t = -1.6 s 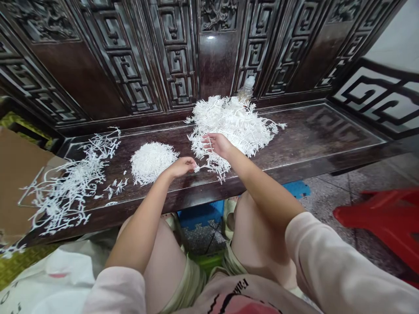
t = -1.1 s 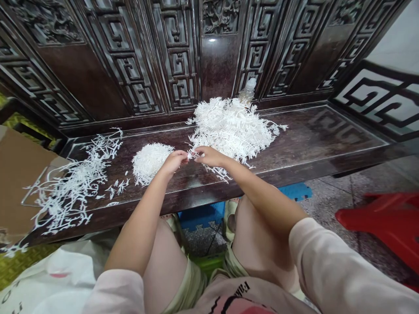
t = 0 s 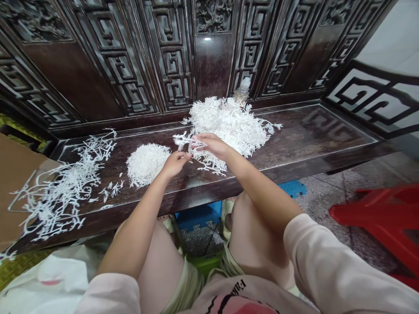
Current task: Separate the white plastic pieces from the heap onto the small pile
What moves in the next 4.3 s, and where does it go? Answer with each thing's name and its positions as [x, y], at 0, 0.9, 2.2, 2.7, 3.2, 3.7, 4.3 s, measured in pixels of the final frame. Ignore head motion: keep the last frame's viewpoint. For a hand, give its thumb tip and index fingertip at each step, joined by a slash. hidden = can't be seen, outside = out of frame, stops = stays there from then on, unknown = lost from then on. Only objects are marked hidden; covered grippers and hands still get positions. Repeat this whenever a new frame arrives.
white plastic branching stem: [195, 148] [179, 147] [9, 200] stops
left hand: [191, 154]/[190, 160] [167, 148]/[169, 156] [145, 156]/[148, 156] [149, 153]/[149, 152] [144, 157]/[144, 155] [171, 150]/[172, 148] [203, 164]/[204, 167]
right hand: [194, 139]/[192, 142] [200, 161]/[201, 158] [210, 165]/[213, 161] [212, 163]/[212, 157] [212, 142]/[212, 146] [233, 121]/[227, 125] [205, 162]/[202, 165]

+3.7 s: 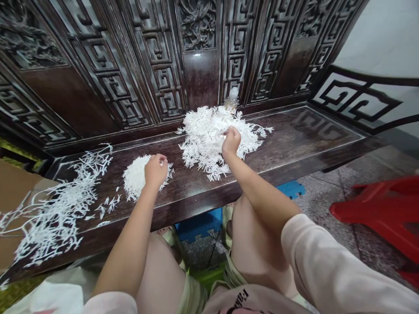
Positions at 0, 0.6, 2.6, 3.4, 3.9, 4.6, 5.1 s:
white plastic leafy sprig bunch: hidden hidden hidden [201, 178] [169, 161] [167, 178] [187, 172]
left hand: [167, 160]/[167, 159] [199, 172]/[200, 175] [192, 170]/[189, 164] [174, 156]/[175, 162] [129, 150]/[140, 159] [142, 153]/[148, 154] [180, 164]/[175, 157]
right hand: [224, 129]/[219, 133] [200, 171]/[198, 173] unknown

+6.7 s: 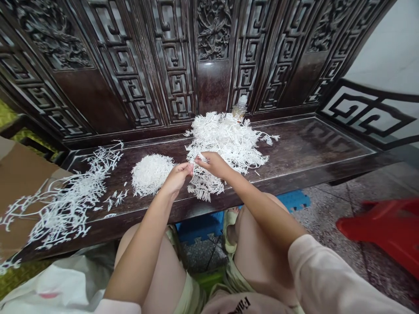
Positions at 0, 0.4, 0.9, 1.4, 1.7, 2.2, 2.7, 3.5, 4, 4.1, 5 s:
white plastic leafy sprig bunch: [204, 180] [211, 174] [206, 182] [206, 184] [205, 185] [206, 184] [206, 185] [211, 179] [207, 180] [208, 180] [212, 182]
left hand: [194, 164]/[191, 174] [202, 169]/[198, 180] [155, 167]/[151, 175] [157, 169]/[152, 171] [157, 163]/[157, 172] [171, 159]/[172, 161] [194, 170]/[192, 177] [170, 167]/[169, 169] [171, 162]/[166, 157] [177, 161]/[174, 158] [207, 177]/[201, 183]
right hand: [196, 161]/[198, 166] [206, 146]/[206, 151] [195, 167]/[195, 169] [194, 168]/[193, 169] [194, 168]/[193, 169] [194, 166]/[194, 169] [194, 169]/[196, 172] [201, 158]/[201, 157] [196, 164]/[199, 164] [195, 164]/[199, 164] [205, 157]/[205, 153]

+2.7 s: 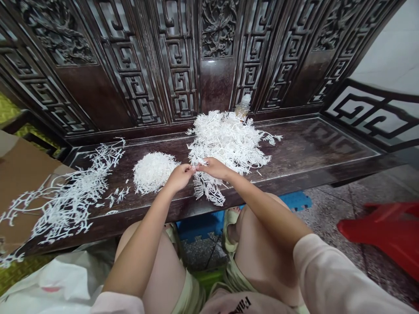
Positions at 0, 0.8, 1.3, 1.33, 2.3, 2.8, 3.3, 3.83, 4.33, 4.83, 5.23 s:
white plastic leafy sprig bunch: [208, 184] [213, 178] [210, 179] [210, 179] [214, 181] [213, 179] [214, 181] [211, 181] [221, 171] [226, 164] [226, 166]
left hand: [196, 169]/[195, 175] [172, 165]/[171, 167] [173, 159]/[169, 155] [179, 159]/[177, 156] [210, 175]/[203, 182] [163, 167]/[155, 173] [152, 164]/[146, 165] [148, 169]/[146, 161] [91, 174]/[84, 171] [79, 178]/[63, 185] [90, 175]/[86, 179]
right hand: [197, 168]/[199, 170] [204, 157]/[204, 155] [198, 163]/[201, 163] [198, 163]/[201, 163] [208, 156]/[207, 152] [205, 159]/[209, 152] [204, 156]/[207, 159] [217, 146]/[218, 146] [228, 138]/[229, 139] [245, 133]/[243, 135] [236, 141]/[238, 142]

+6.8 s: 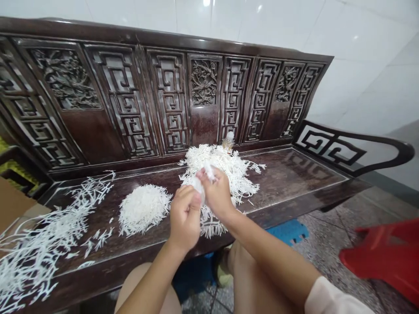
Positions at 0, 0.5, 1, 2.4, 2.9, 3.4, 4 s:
white plastic leafy sprig bunch: [209, 207] [199, 204] [203, 210] [208, 211] [214, 208] stops
left hand: [206, 200]/[200, 220] [153, 195]/[153, 201] [140, 197]/[143, 204] [198, 195]/[195, 200] [204, 193]/[202, 197] [208, 196]/[207, 192] [206, 194]/[202, 197]
right hand: [203, 168]/[205, 173] [192, 165]/[193, 171] [191, 183]/[193, 188] [194, 187]/[196, 191] [199, 184]/[201, 188] stops

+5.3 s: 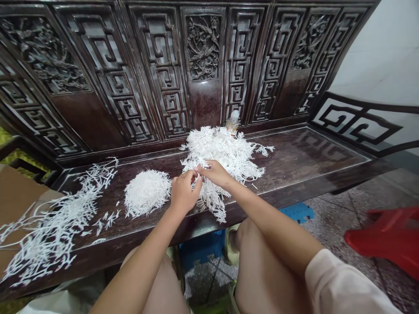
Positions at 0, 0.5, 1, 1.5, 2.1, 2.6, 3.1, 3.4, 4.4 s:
white plastic leafy sprig bunch: [211, 194] [212, 194] [213, 194] [217, 184] [212, 197] [215, 200] [211, 198] [211, 197] [207, 202]
left hand: [199, 178]/[198, 181] [198, 177]/[199, 182] [195, 175]/[194, 182] [191, 179]/[193, 184] [182, 176]/[184, 177] [201, 183]/[197, 186] [189, 175]/[189, 180] [193, 175]/[194, 181] unknown
right hand: [195, 168]/[198, 173] [194, 169]/[198, 175] [195, 168]/[197, 171] [212, 156]/[213, 160] [195, 178]/[200, 180] [199, 191]/[202, 193] [193, 182]/[195, 183] [192, 180]/[193, 183] [188, 185]/[191, 191]

